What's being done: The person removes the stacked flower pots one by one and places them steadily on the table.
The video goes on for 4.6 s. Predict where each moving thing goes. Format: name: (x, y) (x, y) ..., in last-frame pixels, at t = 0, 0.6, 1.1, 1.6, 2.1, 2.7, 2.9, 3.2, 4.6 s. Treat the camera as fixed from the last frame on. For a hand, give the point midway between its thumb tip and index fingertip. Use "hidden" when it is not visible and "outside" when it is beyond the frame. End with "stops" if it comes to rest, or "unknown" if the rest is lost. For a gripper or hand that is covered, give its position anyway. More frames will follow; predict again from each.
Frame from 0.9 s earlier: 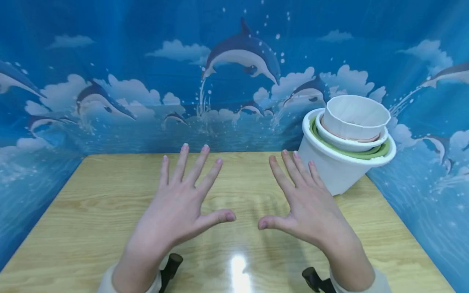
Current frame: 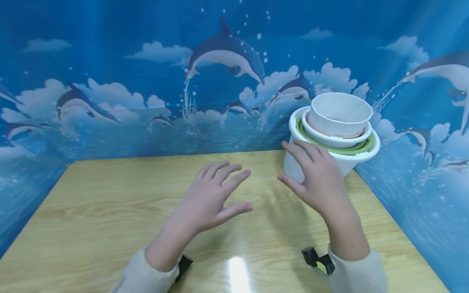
white faceted flower pot: (339, 116) (339, 116) (339, 116) (339, 116) (339, 116) (326, 117) (318, 118) (308, 119) (243, 133)
peach faceted flower pot: (335, 136) (335, 136) (335, 136) (335, 136) (335, 135) (322, 137) (315, 139) (307, 141) (244, 160)
medium white round-rimmed flower pot: (333, 141) (333, 141) (333, 141) (333, 141) (334, 141) (322, 143) (314, 145) (305, 147) (244, 165)
green flower pot: (335, 150) (335, 150) (335, 150) (335, 150) (331, 147) (320, 150) (314, 152) (306, 154) (244, 173)
large white flower pot: (326, 162) (326, 162) (326, 162) (323, 161) (322, 161) (312, 163) (307, 165) (300, 166) (243, 184)
left hand: (250, 188) (290, 179) (305, 153) (309, 148) (305, 143) (296, 147) (290, 150) (281, 154) (226, 179)
right hand: (280, 161) (307, 153) (323, 152) (342, 156) (343, 158) (333, 161) (327, 163) (320, 163) (270, 179)

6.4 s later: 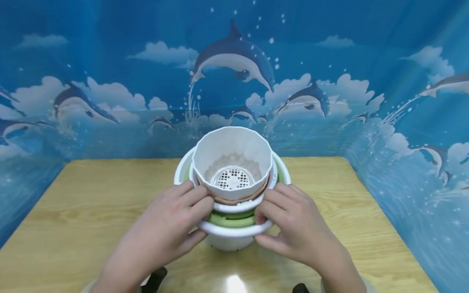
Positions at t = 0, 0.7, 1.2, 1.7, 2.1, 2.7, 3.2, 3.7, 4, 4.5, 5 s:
white faceted flower pot: (232, 164) (237, 172) (238, 171) (239, 170) (236, 171) (245, 167) (246, 167) (246, 168) (247, 166) (250, 165) (256, 159)
peach faceted flower pot: (232, 201) (235, 212) stops
medium white round-rimmed flower pot: (233, 208) (238, 221) stops
green flower pot: (233, 220) (239, 235) stops
large white flower pot: (232, 231) (235, 245) (231, 243) (231, 244) (232, 244) (237, 234) stops
left hand: (210, 223) (211, 234) (211, 235) (208, 236) (210, 233) (214, 224) stops
right hand: (259, 225) (257, 228) (256, 194) (262, 192) (254, 192) (256, 191) (258, 190) (257, 194) (256, 194) (260, 196) (274, 196)

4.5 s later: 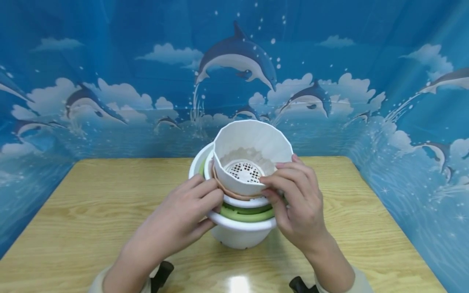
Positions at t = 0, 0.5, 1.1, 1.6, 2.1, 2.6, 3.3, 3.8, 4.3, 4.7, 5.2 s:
white faceted flower pot: (253, 158) (259, 151) (280, 142) (309, 127) (331, 122) (323, 130) (313, 156) (312, 166) (313, 166) (314, 164) (317, 162)
right hand: (262, 186) (276, 185) (303, 184) (334, 172) (347, 151) (332, 147) (315, 158) (312, 163) (311, 166) (312, 167) (315, 168)

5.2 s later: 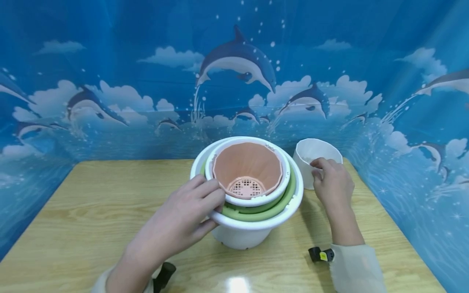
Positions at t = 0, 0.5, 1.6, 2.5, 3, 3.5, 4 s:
white faceted flower pot: (316, 163) (318, 161) (323, 162) (327, 156) stops
right hand: (314, 168) (318, 166) (322, 166) (318, 163) (307, 150) (280, 171) (260, 198)

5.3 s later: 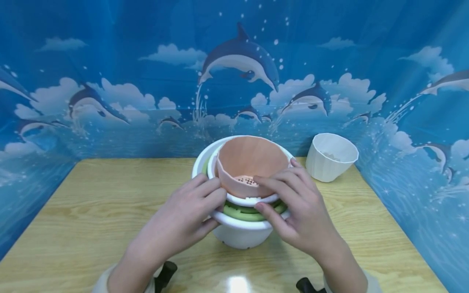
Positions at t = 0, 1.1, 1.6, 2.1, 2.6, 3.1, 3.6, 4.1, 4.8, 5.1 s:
peach faceted flower pot: (253, 167) (262, 156) (270, 146) (279, 140) (290, 135) (310, 127) (324, 122) (327, 124) (312, 142) (308, 148)
right hand: (256, 192) (277, 182) (288, 180) (301, 177) (311, 176) (328, 169) (334, 159) (332, 151) (311, 153) (306, 154)

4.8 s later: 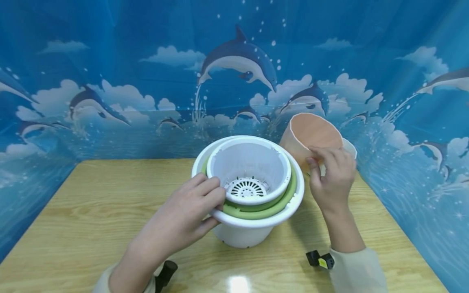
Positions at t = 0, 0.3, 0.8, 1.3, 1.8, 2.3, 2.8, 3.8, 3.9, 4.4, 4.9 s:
peach faceted flower pot: (310, 141) (306, 147) (298, 157) (294, 160) (294, 159) (295, 158) (298, 156) stops
right hand: (309, 152) (304, 154) (298, 160) (297, 167) (294, 170) (295, 169) (299, 166) (300, 157) (300, 155) (265, 192) (261, 200)

